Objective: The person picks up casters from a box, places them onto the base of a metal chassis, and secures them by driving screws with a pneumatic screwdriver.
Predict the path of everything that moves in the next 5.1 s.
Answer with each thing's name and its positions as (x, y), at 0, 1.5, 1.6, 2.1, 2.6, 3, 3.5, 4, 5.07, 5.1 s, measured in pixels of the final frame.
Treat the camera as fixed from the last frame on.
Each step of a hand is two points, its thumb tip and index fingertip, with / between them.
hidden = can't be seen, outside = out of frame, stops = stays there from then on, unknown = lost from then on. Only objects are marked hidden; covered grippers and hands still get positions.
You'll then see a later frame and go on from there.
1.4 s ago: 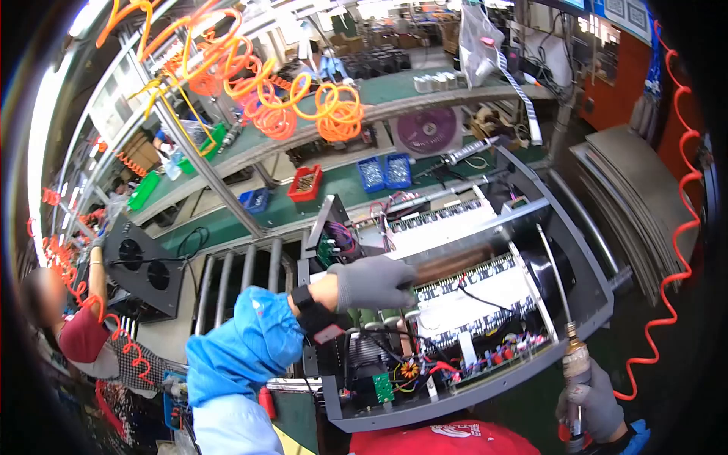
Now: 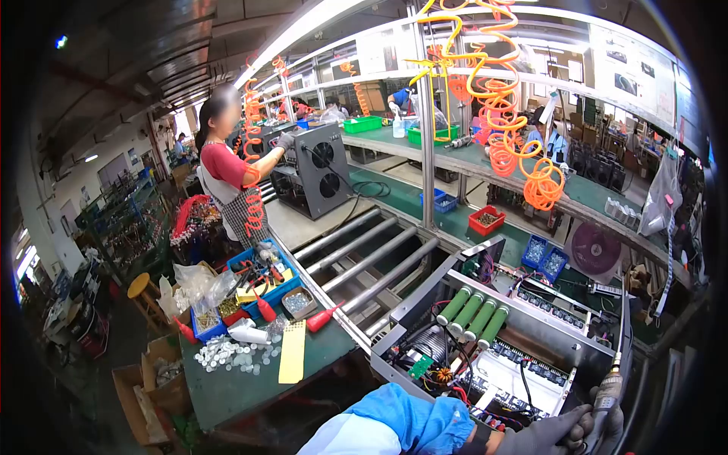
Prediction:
pneumatic screwdriver: (609, 392) (577, 409) stops
left hand: (568, 454)/(589, 420) (338, 376)/(341, 359) (298, 402)/(301, 393) outside outside outside outside outside outside outside
right hand: (618, 401)/(595, 391) (299, 418)/(314, 397) (271, 407)/(281, 391) (223, 403)/(226, 400) (191, 418)/(195, 415) (180, 430)/(189, 427) (126, 443)/(127, 440) (133, 429)/(132, 423) (168, 449)/(165, 448) (170, 448)/(167, 447)

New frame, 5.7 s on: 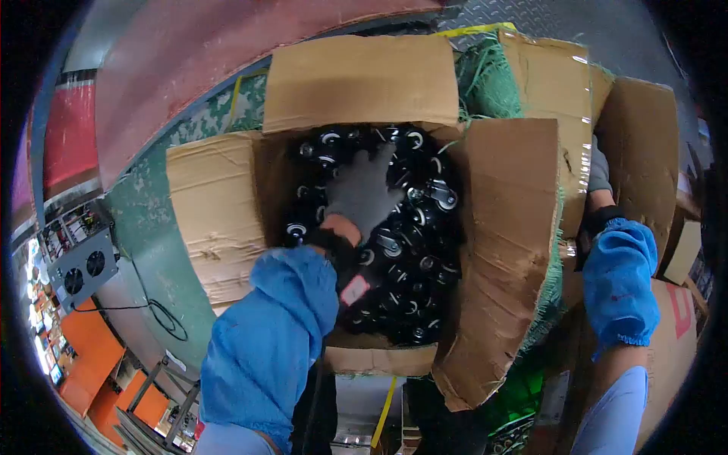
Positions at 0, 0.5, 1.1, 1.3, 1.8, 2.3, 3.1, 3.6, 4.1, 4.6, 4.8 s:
pair of black casters: hidden (313, 243) outside hidden hidden outside outside stops
left hand: (388, 195)/(386, 146) (307, 270)/(297, 235) outside unknown
right hand: (575, 142)/(586, 138) (589, 186)/(597, 174) unknown

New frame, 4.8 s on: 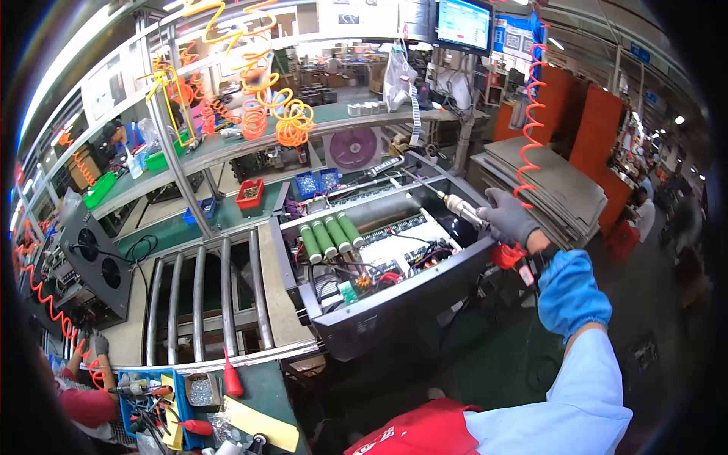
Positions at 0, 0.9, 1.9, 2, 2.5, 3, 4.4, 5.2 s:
pneumatic screwdriver: (461, 208) (459, 308) (464, 403) (475, 397) (490, 383) (488, 382) (489, 388) (537, 350)
black swivel caster: outside outside outside outside outside outside (373, 396) (492, 298)
left hand: (198, 433)/(199, 429) (446, 351)/(449, 345) (349, 421)/(358, 417) (354, 410)/(365, 405) (382, 389)/(394, 385) (379, 398)/(387, 395) (385, 398)/(385, 393) (513, 303)/(506, 302)
right hand: (479, 214)/(485, 199) (493, 302)/(477, 309) (490, 416)/(461, 400) (503, 410)/(472, 392) (518, 395)/(490, 375) (518, 380)/(492, 398) (517, 398)/(489, 384) (565, 348)/(548, 335)

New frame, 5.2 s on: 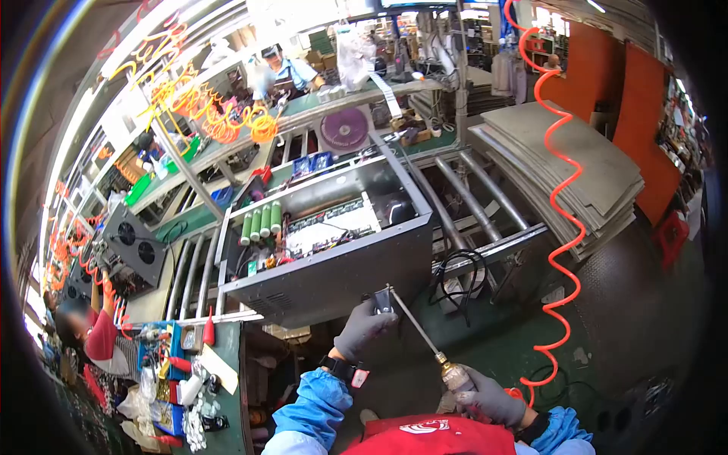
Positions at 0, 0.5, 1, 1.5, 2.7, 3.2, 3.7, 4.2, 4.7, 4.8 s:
pneumatic screwdriver: (456, 378) (474, 330) (472, 321) (465, 324) (452, 388) (449, 389) (455, 371) (451, 339) (448, 338) (445, 336)
black swivel caster: (383, 301) (418, 249) stops
left hand: (394, 314)/(393, 310) (426, 256)/(426, 254) (422, 253)/(423, 255) (422, 253)/(425, 256) (355, 306)/(364, 309) (360, 305)/(372, 310) (379, 290)/(393, 294) (449, 328)/(455, 341) (445, 328)/(455, 337) (442, 326)/(454, 334)
right hand: (455, 396)/(453, 367) (472, 347)/(470, 324) (475, 333)/(465, 328) (465, 337)/(459, 331) (452, 412)/(451, 379) (447, 413)/(454, 378) (455, 389)/(448, 368) (445, 357)/(448, 331) (440, 358)/(445, 331) (439, 357)/(443, 328)

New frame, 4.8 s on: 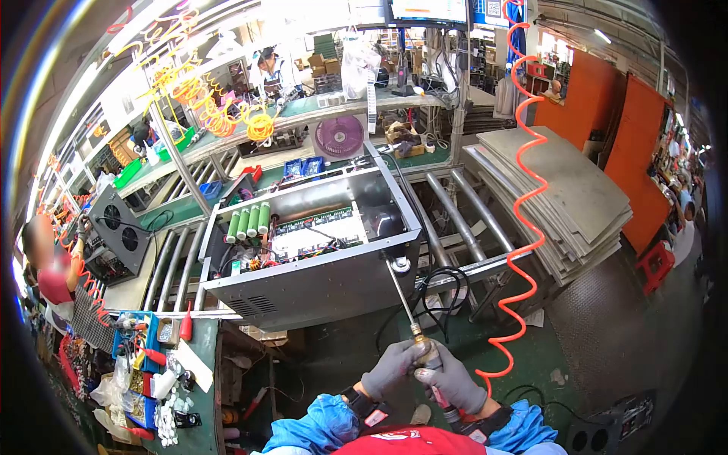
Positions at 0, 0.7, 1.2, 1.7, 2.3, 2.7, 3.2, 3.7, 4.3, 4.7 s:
pneumatic screwdriver: (427, 351) (421, 351) (433, 398) (434, 406) (431, 409) (442, 408) (469, 387) (466, 347) (458, 341) (451, 341)
left hand: (424, 342)/(435, 350) (420, 338)/(429, 349) (347, 324)/(361, 325) (343, 327)/(350, 324) (345, 329)/(349, 321) (354, 327)/(356, 319) (395, 301)/(397, 291) (453, 336)/(455, 347) (460, 340)/(462, 348) (454, 342)/(458, 345)
right hand: (419, 372)/(424, 343) (415, 368)/(417, 346) (429, 420)/(432, 386) (433, 430)/(436, 396) (429, 433)/(432, 398) (449, 425)/(436, 401) (472, 409)/(465, 379) (465, 366)/(461, 341) (459, 355)/(451, 340) (451, 355)/(446, 339)

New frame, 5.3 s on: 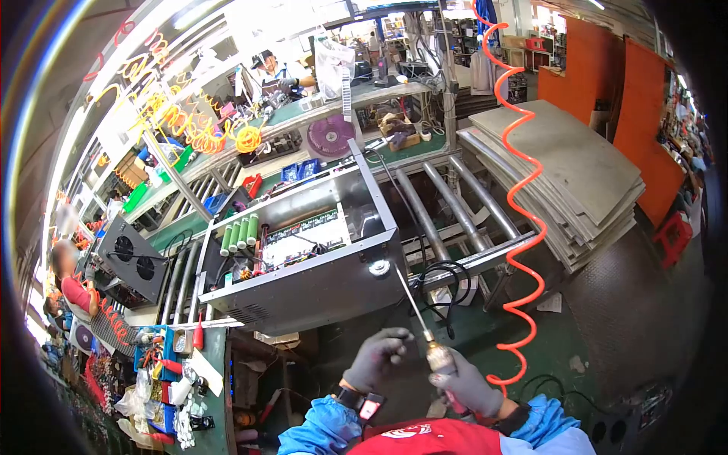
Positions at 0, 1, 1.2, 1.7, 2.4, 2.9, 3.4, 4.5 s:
pneumatic screwdriver: (440, 361) (442, 405) (443, 404) (440, 400) (422, 392) (413, 371) (403, 359) (401, 357)
left hand: (396, 340)/(404, 333) (344, 319)/(358, 329) (349, 319)/(361, 329) (346, 314)/(359, 324) (337, 303)/(346, 313) (355, 302)/(374, 310) (403, 360)/(410, 368) (403, 362)/(411, 365)
right hand: (430, 378)/(436, 351) (440, 428)/(445, 393) (439, 428)/(445, 392) (448, 414)/(430, 401) (420, 413)/(425, 382) (405, 390)/(414, 360) (396, 376)/(399, 356) (392, 378)/(402, 352)

